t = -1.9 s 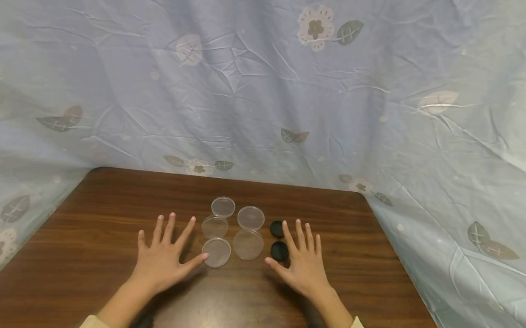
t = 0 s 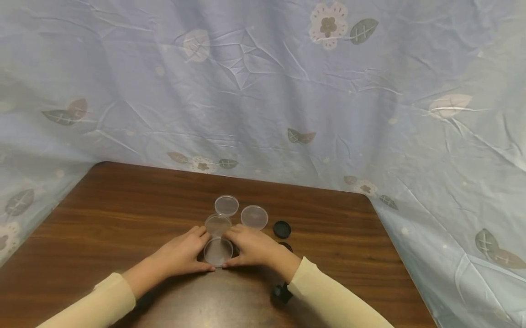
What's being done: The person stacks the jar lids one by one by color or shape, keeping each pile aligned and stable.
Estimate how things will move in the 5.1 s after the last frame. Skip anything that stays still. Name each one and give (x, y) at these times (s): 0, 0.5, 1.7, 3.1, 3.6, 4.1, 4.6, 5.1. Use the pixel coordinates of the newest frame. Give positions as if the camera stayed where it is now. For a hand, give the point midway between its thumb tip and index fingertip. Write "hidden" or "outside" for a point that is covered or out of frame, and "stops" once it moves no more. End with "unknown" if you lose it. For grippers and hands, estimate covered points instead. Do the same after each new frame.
clear round plastic lid: (219, 251) (218, 251) (206, 281) (194, 281) stops
left hand: (214, 251) (216, 250) (204, 278) (191, 278) (189, 266) (202, 228) (211, 225) (216, 227)
right hand: (222, 252) (221, 249) (211, 279) (199, 279) (211, 262) (225, 228) (223, 227) (221, 228)

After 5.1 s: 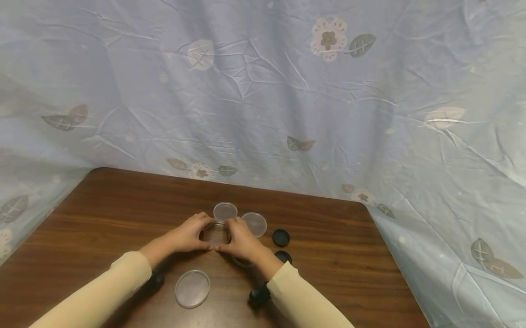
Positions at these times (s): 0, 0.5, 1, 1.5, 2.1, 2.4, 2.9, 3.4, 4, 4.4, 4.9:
clear round plastic lid: (216, 235) (216, 237) (213, 240) (202, 260) (194, 279) (192, 283) stops
left hand: (215, 233) (216, 236) (210, 239) (202, 258) (193, 277) (193, 281) stops
right hand: (220, 235) (218, 237) (216, 239) (206, 259) (198, 277) (195, 282) stops

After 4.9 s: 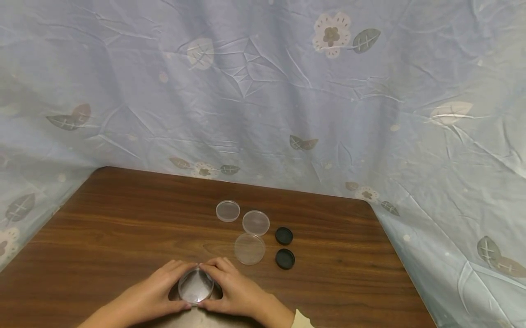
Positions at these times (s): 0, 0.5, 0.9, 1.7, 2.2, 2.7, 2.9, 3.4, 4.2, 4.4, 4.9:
left hand: (197, 284) (197, 283) (197, 284) (197, 285) (197, 285) (196, 284) (195, 286) (189, 265) (188, 224) (190, 218) (205, 210)
right hand: (199, 283) (199, 282) (199, 282) (198, 284) (199, 282) (200, 281) (202, 281) (226, 262) (257, 224) (257, 220) (249, 214)

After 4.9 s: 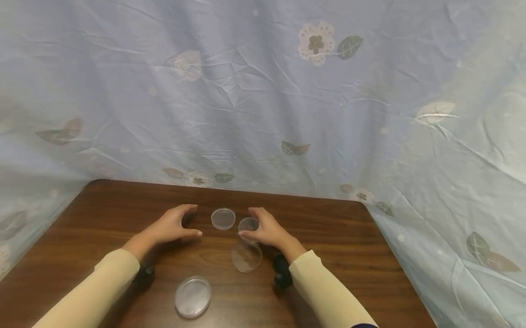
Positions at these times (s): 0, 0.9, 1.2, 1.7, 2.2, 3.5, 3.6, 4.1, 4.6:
clear round plastic lid: (223, 219) (223, 219) (223, 218) (223, 218) (223, 219) (219, 240) (219, 243) (213, 252) (207, 265)
left hand: (200, 218) (220, 217) (222, 216) (222, 217) (220, 217) (216, 237) (216, 238) (211, 250) (205, 262)
right hand: (244, 220) (230, 216) (227, 217) (226, 218) (226, 219) (223, 240) (223, 242) (218, 253) (212, 264)

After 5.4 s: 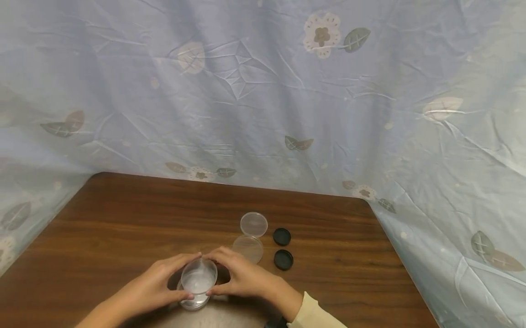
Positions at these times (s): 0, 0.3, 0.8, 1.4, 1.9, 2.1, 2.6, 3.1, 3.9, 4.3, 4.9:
clear round plastic lid: (199, 276) (196, 279) (195, 282) (193, 285) stops
left hand: (199, 273) (197, 276) (195, 279) (193, 282) (194, 284) (195, 285) (194, 284) (195, 284) (195, 283) (193, 277) (202, 256)
right hand: (204, 274) (202, 277) (200, 278) (198, 282) (197, 284) (197, 284) (198, 285) (199, 284) (200, 283) (209, 276) (242, 258)

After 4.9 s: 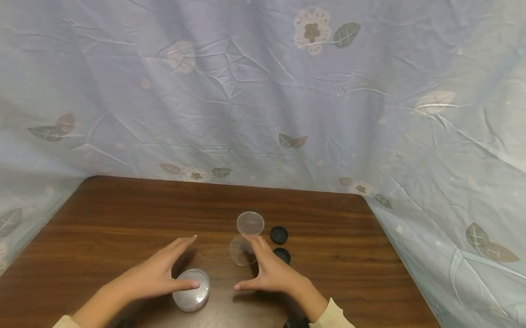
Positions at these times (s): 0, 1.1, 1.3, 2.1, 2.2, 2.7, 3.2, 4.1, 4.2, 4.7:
wide clear plastic lid: (242, 250) (242, 250) (242, 250) (243, 249) (243, 250) (243, 249) (243, 251) (250, 273) (250, 274) (251, 281)
left hand: (198, 257) (230, 245) (234, 246) (236, 246) (236, 246) (237, 246) (237, 247) (242, 268) (241, 269) (242, 276)
right hand: (238, 258) (251, 250) (249, 249) (245, 248) (245, 248) (246, 249) (246, 249) (253, 272) (254, 273) (254, 280)

